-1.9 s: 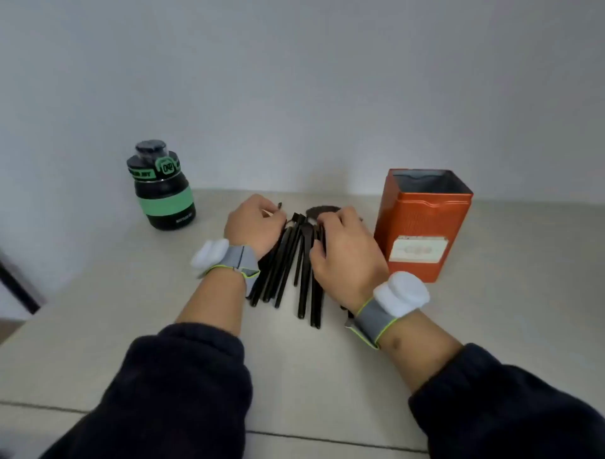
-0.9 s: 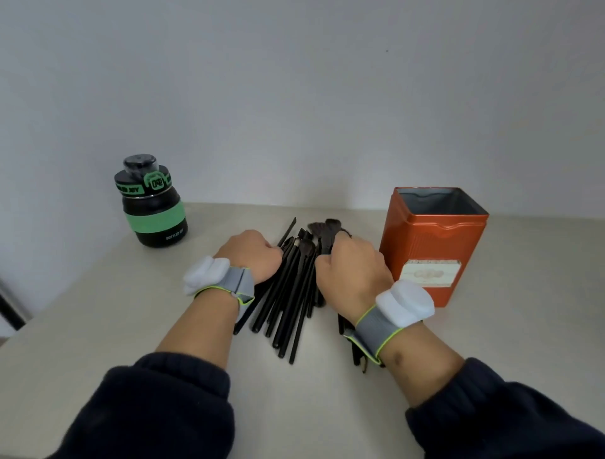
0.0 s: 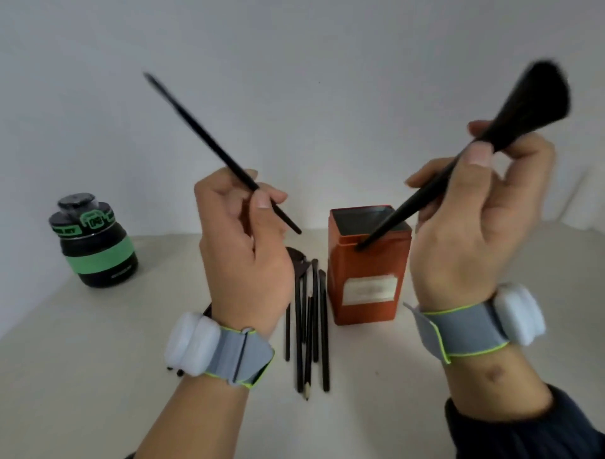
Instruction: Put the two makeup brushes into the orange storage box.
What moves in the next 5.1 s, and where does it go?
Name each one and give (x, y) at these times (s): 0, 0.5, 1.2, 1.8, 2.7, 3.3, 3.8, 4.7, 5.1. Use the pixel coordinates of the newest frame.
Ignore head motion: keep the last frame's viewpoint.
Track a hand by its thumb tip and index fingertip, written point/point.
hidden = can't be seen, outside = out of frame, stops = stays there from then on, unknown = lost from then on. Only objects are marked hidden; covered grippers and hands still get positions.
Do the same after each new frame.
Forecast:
thin angled makeup brush: (223, 154) (294, 194) (335, 214) hidden hidden hidden hidden hidden hidden
black powder brush: (468, 161) (428, 175) (361, 217) (326, 203) stops
spoolie mascara brush: hidden hidden hidden hidden (216, 312) (218, 286) (207, 184) (307, 199) (319, 209)
large fan brush: (296, 270) hidden hidden hidden (273, 285) (276, 262) (321, 164) (389, 188) (360, 215)
left hand: (255, 194)/(252, 179) (299, 191)/(319, 201) (337, 212)/(338, 224) (289, 229)/(295, 228) (222, 295)/(209, 308) (219, 262)/(218, 267) (210, 187)/(211, 189) (310, 195)/(318, 201) (325, 206)/(325, 202)
right hand: (486, 143)/(488, 134) (437, 157)/(434, 155) (349, 204)/(352, 217) (370, 207)/(359, 190) (272, 307)/(284, 279) (262, 279)/(273, 270) (306, 187)/(305, 216) (398, 180)/(377, 185) (364, 208)/(374, 233)

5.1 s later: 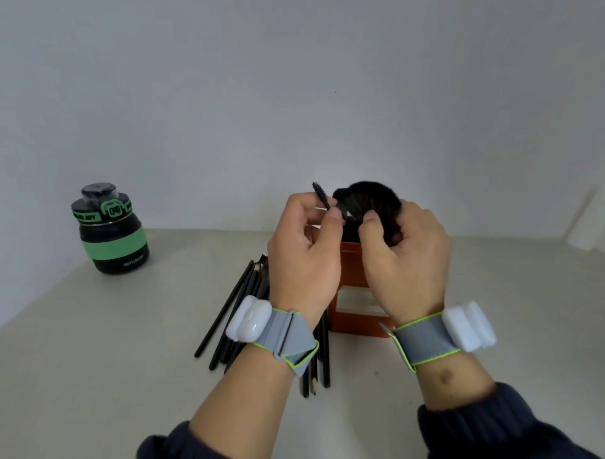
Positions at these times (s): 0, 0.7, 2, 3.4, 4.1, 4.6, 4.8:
spoolie mascara brush: (330, 210) (329, 223) (329, 221) (329, 221) hidden hidden hidden
small flat brown-tipped brush: (224, 309) (224, 309) (223, 309) (258, 190) (333, 203) (338, 218) (337, 218)
slim black makeup brush: hidden hidden (295, 325) (454, 143) (391, 190) (358, 215) (354, 220)
left hand: (336, 207)/(336, 203) (338, 224)/(332, 217) (236, 289)/(234, 271) (257, 186)/(263, 177) (338, 204)/(328, 180) (347, 218)/(350, 224) (345, 222)/(343, 221)
right hand: (373, 212)/(382, 236) (359, 210)/(360, 207) (287, 317)/(279, 315) (432, 169)/(412, 165) (391, 184)/(376, 197) (358, 214)/(354, 231) (360, 220)/(348, 222)

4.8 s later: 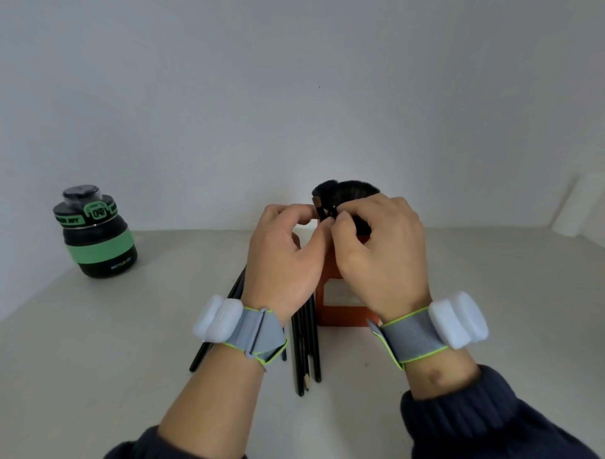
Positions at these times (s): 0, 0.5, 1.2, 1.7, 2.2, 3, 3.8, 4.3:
black round-tipped eyeshadow brush: (218, 320) (218, 320) (200, 325) (197, 294) (183, 200) (282, 205) (315, 224) hidden
thin black detail brush: hidden hidden (275, 334) (275, 297) (332, 207) (358, 196) (340, 215) hidden
left hand: (330, 215)/(329, 214) (233, 231)/(231, 237) (225, 301)/(219, 304) (217, 285)/(206, 295) (217, 200)/(206, 197) (288, 190)/(316, 207) (322, 215)/(327, 226) (260, 222)/(269, 220)
right hand: (345, 212)/(334, 215) (297, 240)/(275, 228) (261, 321)/(262, 307) (266, 280)/(267, 287) (339, 179)/(345, 177) (363, 180)/(360, 174) (341, 211)/(341, 217) (322, 219)/(318, 199)

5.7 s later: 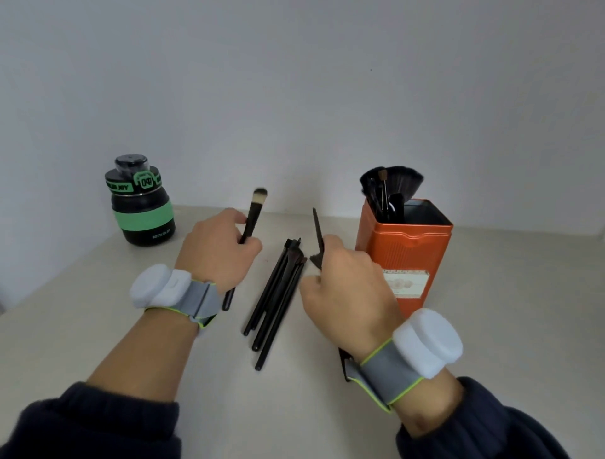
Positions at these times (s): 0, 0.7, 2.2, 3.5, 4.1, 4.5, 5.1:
foundation brush with pale bristles: (244, 246) (312, 143) (378, 211) hidden hidden hidden hidden
slender black makeup brush: (322, 257) (531, 137) (401, 206) hidden hidden hidden hidden
small black smudge brush: (267, 289) hidden hidden (256, 272) (254, 221) (298, 184) (337, 173)
brown-bristled blending brush: (281, 314) hidden hidden (292, 315) (313, 269) (366, 175) (535, 145)
left hand: (249, 232)/(242, 214) (319, 155)/(318, 145) (361, 189)/(363, 217) (261, 273)/(255, 261) (252, 211)/(250, 203) (299, 188)/(292, 184) (333, 177)/(341, 172)
right hand: (316, 269)/(322, 263) (504, 152)/(504, 139) (404, 203)/(396, 221) (280, 309)/(286, 309) (306, 282)/(310, 264) (372, 185)/(364, 180) (510, 161)/(507, 154)

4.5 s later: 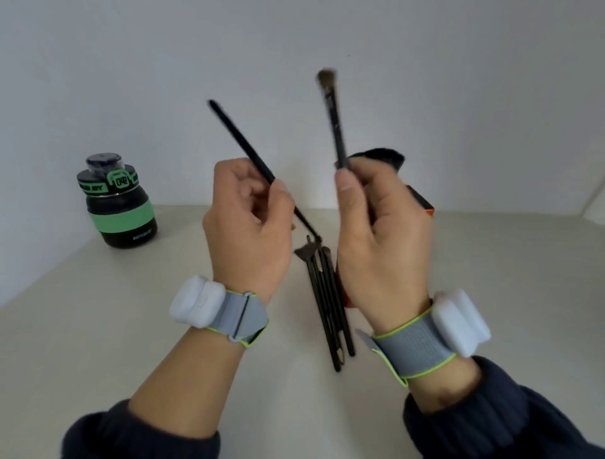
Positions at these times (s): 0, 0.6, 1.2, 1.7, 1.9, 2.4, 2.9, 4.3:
small black smudge brush: (265, 170) (295, 155) (325, 169) (339, 175) (346, 182) (344, 200) hidden hidden
brown-bristled blending brush: (341, 161) (507, 119) (392, 161) (390, 186) (381, 190) (371, 182) hidden hidden
eyebrow comb brush: (253, 280) (253, 280) (253, 280) (253, 280) (253, 280) (253, 280) (253, 280) (230, 264)
small fan brush: (321, 305) (321, 305) (321, 305) (321, 305) (321, 305) (321, 305) (321, 305) (297, 266)
left hand: (276, 178)/(267, 174) (309, 165)/(316, 159) (334, 174)/(341, 172) (346, 171)/(341, 165) (349, 175)/(355, 189) (334, 184)/(350, 188) (276, 231)/(280, 229) (236, 258)/(228, 249)
right hand: (348, 171)/(341, 166) (485, 139)/(481, 131) (391, 163)/(383, 158) (392, 169)/(380, 166) (385, 168)/(369, 182) (376, 177)/(368, 161) (323, 212)/(311, 197) (289, 280)/(292, 254)

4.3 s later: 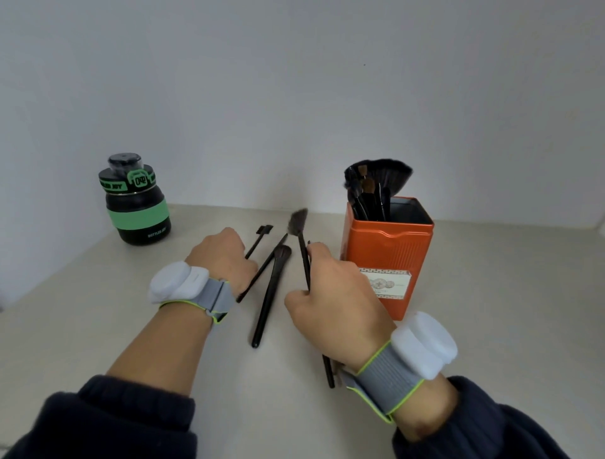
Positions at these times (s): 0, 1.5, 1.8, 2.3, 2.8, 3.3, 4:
eyebrow comb brush: (241, 265) (320, 154) (333, 168) (345, 175) (352, 182) (354, 192) (350, 193)
small fan brush: (307, 270) (479, 144) (444, 155) (417, 175) (396, 188) stops
left hand: (247, 259)/(238, 250) (339, 181)/(339, 159) (328, 159)/(357, 178) (342, 164)/(352, 175) (344, 165)/(339, 156) (339, 173)/(347, 195) (276, 207)/(285, 212)
right hand: (299, 283)/(303, 258) (467, 153)/(437, 168) (444, 153)/(411, 171) (419, 159)/(403, 170) (394, 182)/(388, 179) (393, 179)/(393, 175) (330, 214)/(320, 202)

